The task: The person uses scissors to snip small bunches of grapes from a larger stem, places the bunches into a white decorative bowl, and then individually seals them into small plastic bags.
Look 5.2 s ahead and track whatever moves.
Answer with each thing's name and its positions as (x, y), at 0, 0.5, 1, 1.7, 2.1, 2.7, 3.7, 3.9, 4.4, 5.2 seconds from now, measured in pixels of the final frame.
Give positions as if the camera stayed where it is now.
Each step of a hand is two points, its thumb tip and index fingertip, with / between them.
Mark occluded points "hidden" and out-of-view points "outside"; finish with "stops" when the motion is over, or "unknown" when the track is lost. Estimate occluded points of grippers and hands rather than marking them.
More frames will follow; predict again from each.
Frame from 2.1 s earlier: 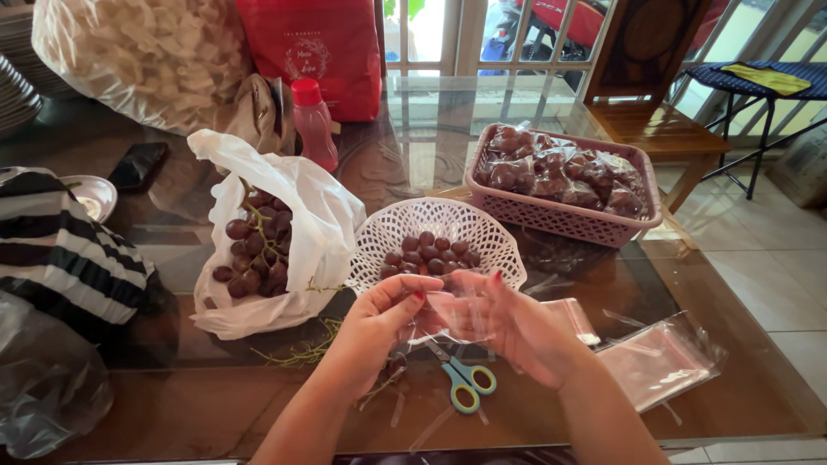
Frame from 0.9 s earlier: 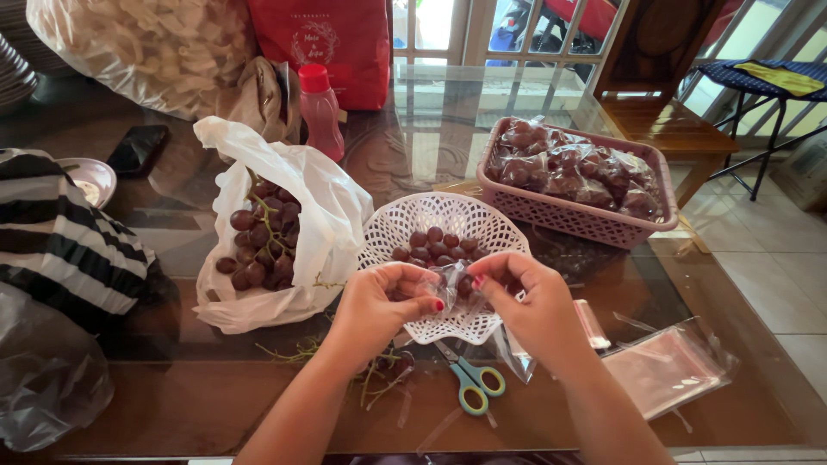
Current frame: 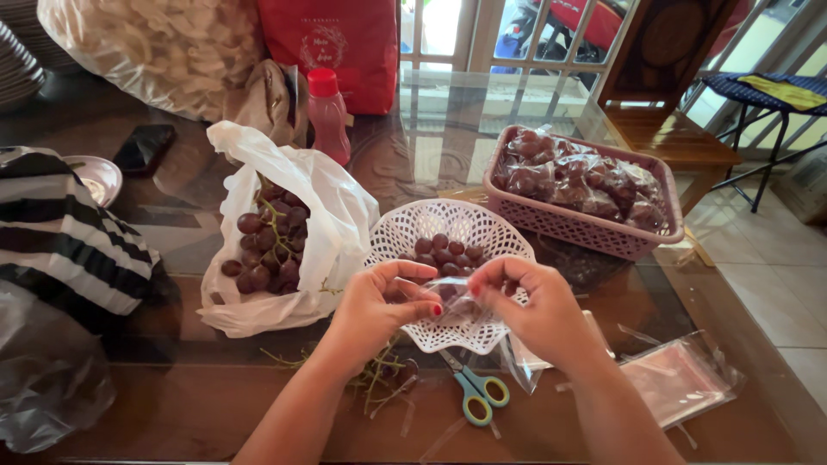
small clear plastic bag: (454, 300) (455, 293) (412, 255) (410, 279) (415, 281) (420, 280) (418, 275) (440, 274) (446, 273) (436, 258)
clear plastic wrapper: (522, 366) (522, 366) (522, 366) (520, 353) (565, 287) (572, 286) stops
red grape: hidden hidden hidden hidden hidden (477, 255) (425, 285) (426, 274) (433, 274) (419, 263)
left hand: (433, 308)/(433, 276) (429, 302)/(426, 288) (376, 257)/(398, 248) (390, 237)/(390, 239) (393, 240)/(393, 243) (397, 240)/(393, 241) (395, 238)/(411, 235) (379, 230)/(428, 206) (408, 251)/(429, 243) (440, 256)/(452, 236)
right hand: (478, 294)/(475, 290) (486, 277)/(462, 297) (456, 301)/(438, 271) (499, 335)/(494, 329) (582, 283)/(586, 264) (489, 269)/(479, 247) (439, 306)/(439, 287) (438, 303)/(448, 273) (440, 299)/(449, 264) (447, 295)/(445, 258)

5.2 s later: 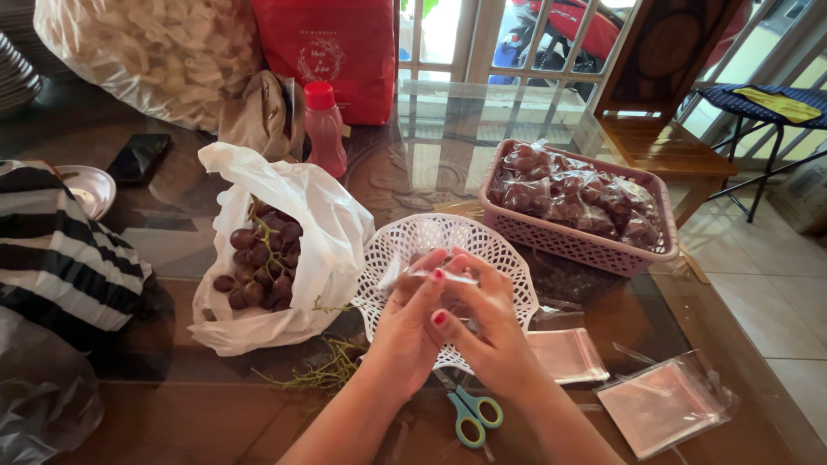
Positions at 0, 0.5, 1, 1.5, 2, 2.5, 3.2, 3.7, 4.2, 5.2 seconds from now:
small clear plastic bag: (426, 280) (442, 292) (434, 279) (427, 275) (440, 284) (440, 299) (435, 296) (441, 299) stops
red grape: (410, 285) (417, 280) (404, 279) (401, 278) (405, 285) (415, 302) (412, 300) (413, 310) (411, 314) (421, 306)
red grape: hidden hidden hidden (507, 283) (507, 276) (462, 308) (439, 299) (436, 302) stops
left hand: (431, 278)/(443, 256) (422, 285)/(433, 267) (387, 277)/(395, 266) (386, 280)/(397, 262) (396, 287)/(407, 267) (427, 309)/(432, 281) (420, 307)/(420, 282) (431, 314)/(432, 289) (434, 312)/(436, 284) (413, 297)/(428, 280)
right hand: (437, 319)/(435, 280) (444, 316)/(434, 281) (486, 291)/(492, 282) (515, 289)/(504, 271) (517, 293)/(513, 258) (468, 293)/(467, 295) (458, 313)/(452, 288) (452, 321)/(452, 293) (445, 327)/(443, 298) (484, 320)/(465, 309)

